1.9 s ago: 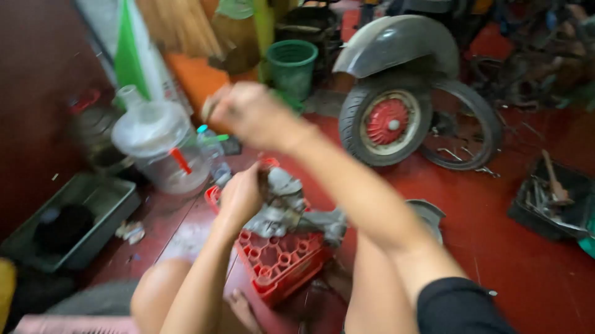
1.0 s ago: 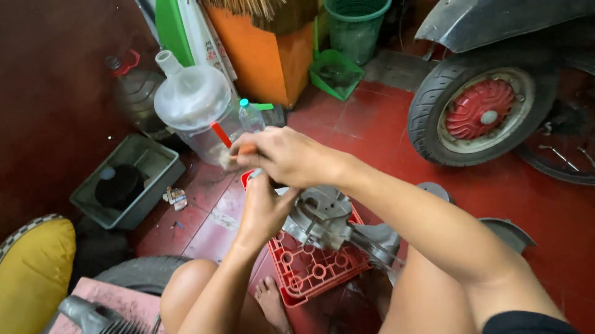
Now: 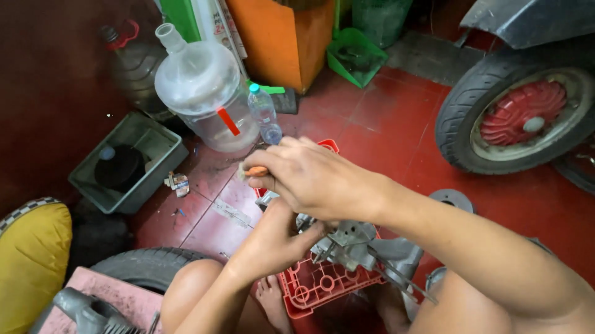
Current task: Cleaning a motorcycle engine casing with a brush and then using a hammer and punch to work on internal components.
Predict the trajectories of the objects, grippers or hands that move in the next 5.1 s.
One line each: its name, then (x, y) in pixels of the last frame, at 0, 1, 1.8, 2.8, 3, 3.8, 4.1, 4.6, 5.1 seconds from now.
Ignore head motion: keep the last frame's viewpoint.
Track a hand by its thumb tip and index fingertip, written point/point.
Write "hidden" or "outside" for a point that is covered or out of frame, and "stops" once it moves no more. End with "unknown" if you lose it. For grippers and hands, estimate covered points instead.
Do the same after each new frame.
orange-handled brush: (253, 172) (260, 124) (241, 205) (313, 220) (317, 220) (321, 212) (307, 236) (306, 227) (323, 208)
red-handled screwdriver (punch): hidden (326, 207) hidden hidden hidden (334, 193) (329, 195) (321, 198) (324, 200)
grey metal engine casing: (346, 239) (328, 237) (330, 244) (316, 238) (325, 230) (322, 218) (317, 211) (315, 220) (320, 223)
left hand: (324, 227)/(334, 218) (344, 212)/(335, 214) (332, 215)/(339, 214) (283, 186)/(290, 169) (286, 197)/(300, 230) (302, 232)/(322, 221) (296, 231)/(309, 227) (298, 233)/(318, 218) (306, 235)/(322, 222)
right hand: (255, 184)/(252, 172) (245, 139)/(228, 128) (260, 195)/(261, 185) (320, 214)/(322, 200) (326, 211)/(324, 196) (326, 209)/(326, 197) (321, 223)/(326, 212) (313, 213)/(315, 199) (323, 197)/(325, 190)

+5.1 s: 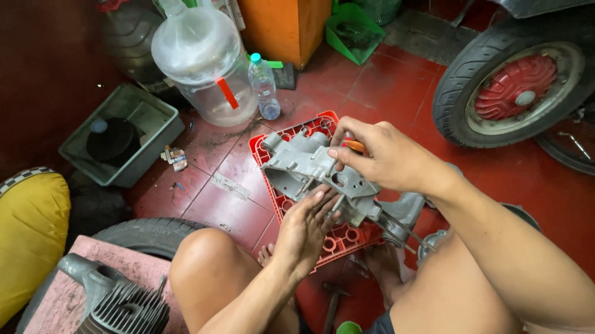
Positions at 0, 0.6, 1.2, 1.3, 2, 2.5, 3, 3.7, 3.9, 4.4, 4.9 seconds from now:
orange-handled brush: (353, 146) (348, 151) (340, 213) (322, 218) (337, 266) stops
wooden-handled hammer: (332, 303) (332, 303) (332, 303) (332, 303) (328, 298) (325, 295) (330, 294) (506, 248) (500, 80) (379, 126) (402, 94)
grey metal engine casing: (333, 181) (333, 182) (345, 187) stops
left hand: (317, 195)/(330, 186) (321, 188)/(326, 183) (302, 198)/(308, 202) (299, 215)/(309, 190) (291, 225)/(291, 207) (294, 238)/(288, 218) (287, 237)/(282, 220) (342, 196)/(315, 138) (347, 169)/(354, 155) (346, 166)/(346, 156) (344, 169)/(348, 162)
right hand: (337, 155)/(339, 149) (339, 163)/(342, 152) (309, 240)/(326, 201) (307, 235)/(316, 221) (311, 318)/(319, 309) (323, 290)/(331, 294) (324, 292)/(325, 292) (521, 270)/(451, 238) (471, 116)/(468, 62) (388, 144)/(376, 114) (407, 120)/(402, 101)

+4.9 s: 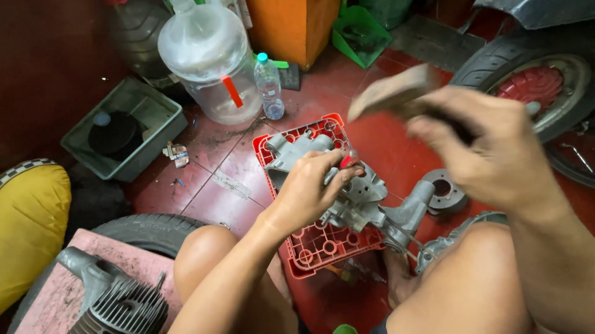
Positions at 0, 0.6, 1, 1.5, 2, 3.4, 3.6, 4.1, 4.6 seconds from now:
red-handled screwdriver (punch): (346, 162) (342, 161) (344, 161) (345, 161) (344, 159) (342, 161) (341, 157) (325, 152) (336, 155)
wooden-handled hammer: (414, 104) (394, 132) (394, 132) (458, 81) (392, 130) (542, 50) (536, 52) (523, 70) (509, 68)
left hand: (351, 175)/(355, 168) (349, 173)/(352, 161) (352, 173)/(356, 157) (350, 172)/(350, 161) (349, 171)/(353, 160) (354, 172)/(346, 173) (354, 167)/(354, 159) (349, 157)/(345, 153) (356, 165)/(353, 161)
right hand: (417, 129)/(413, 111) (409, 146)/(394, 115) (411, 145)/(392, 113) (422, 115)/(446, 73) (405, 148)/(387, 113) (482, 87)/(531, 19) (477, 85)/(526, 26) (467, 100)/(516, 45) (453, 105)/(494, 48)

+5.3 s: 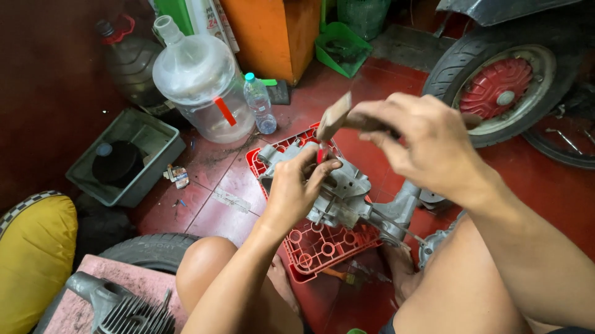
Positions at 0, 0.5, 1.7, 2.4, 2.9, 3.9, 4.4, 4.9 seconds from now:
wooden-handled hammer: (358, 121) (404, 80) (400, 98) (351, 140) (351, 136) (376, 120) (458, 90) (372, 128)
left hand: (329, 166)/(330, 161) (333, 167)/(328, 167) (329, 164)/(320, 170) (328, 167)/(328, 163) (325, 167)/(328, 164) (332, 172)/(323, 175) stops
right hand: (373, 136)/(356, 110) (387, 114)/(389, 73) (407, 140)/(392, 106) (367, 166)/(361, 147) (372, 162)/(363, 133) (398, 153)/(384, 120) (450, 134)/(453, 99) (382, 173)/(381, 141)

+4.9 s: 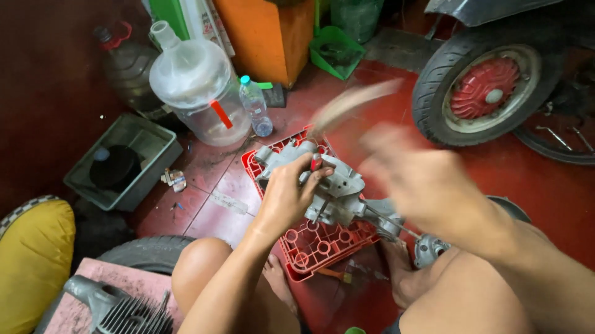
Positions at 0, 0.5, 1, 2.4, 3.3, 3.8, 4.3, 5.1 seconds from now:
wooden-handled hammer: (363, 125) (345, 150) (363, 134) (394, 98) (335, 107) (342, 98) (341, 100) (359, 125)
grey metal engine casing: (331, 193) (331, 193) (331, 193) (331, 193) (321, 184) (326, 184) (326, 188) (332, 192)
left hand: (321, 174)/(317, 172) (323, 175)/(321, 170) (322, 177)/(317, 174) (327, 173)/(318, 172) (312, 200)/(320, 190) (321, 203)/(326, 190) (318, 196)/(323, 191) (326, 185)/(291, 145)
right hand: (373, 169)/(372, 138) (371, 175)/(366, 159) (386, 172)/(380, 139) (400, 135)/(391, 132) (329, 144)/(337, 136) (334, 139)/(339, 129) (333, 140)/(338, 130) (391, 149)/(379, 124)

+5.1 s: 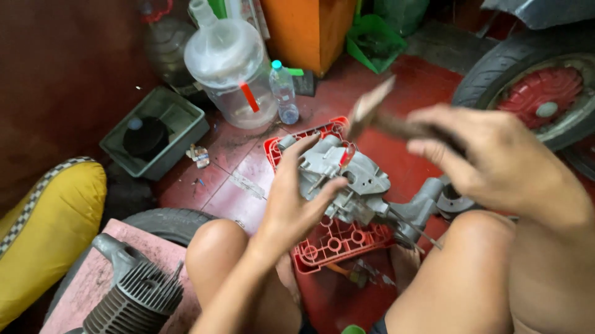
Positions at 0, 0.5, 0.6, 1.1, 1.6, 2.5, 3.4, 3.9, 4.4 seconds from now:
wooden-handled hammer: (390, 123) (398, 142) (435, 120) (519, 82) (403, 133) (553, 86) (457, 115) (594, 59) (533, 74)
left hand: (345, 183)/(314, 136) (355, 175)/(356, 157) (353, 174)/(350, 158) (351, 172)/(347, 155) (351, 174)/(348, 156) (347, 171)/(346, 153) stops
right hand: (422, 153)/(413, 124) (428, 170)/(418, 149) (460, 153)/(455, 119) (512, 122)/(506, 97) (427, 160)/(423, 130) (549, 138)/(533, 105) (459, 163)/(452, 126) outside/(566, 99) (495, 132)/(491, 105)

